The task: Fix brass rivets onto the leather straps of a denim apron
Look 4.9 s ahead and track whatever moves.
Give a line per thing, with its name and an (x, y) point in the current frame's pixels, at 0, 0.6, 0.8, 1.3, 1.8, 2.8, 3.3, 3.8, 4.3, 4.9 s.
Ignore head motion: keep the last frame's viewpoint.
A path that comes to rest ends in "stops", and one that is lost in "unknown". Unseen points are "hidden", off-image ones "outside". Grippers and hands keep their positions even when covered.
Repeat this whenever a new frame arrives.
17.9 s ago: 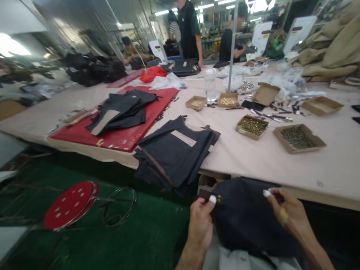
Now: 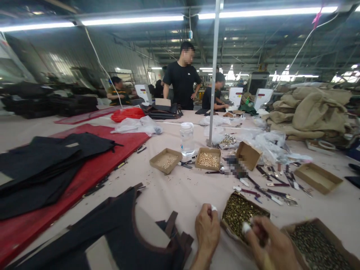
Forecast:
black smartphone: (235, 166) (234, 164) (234, 163) (234, 162) stops

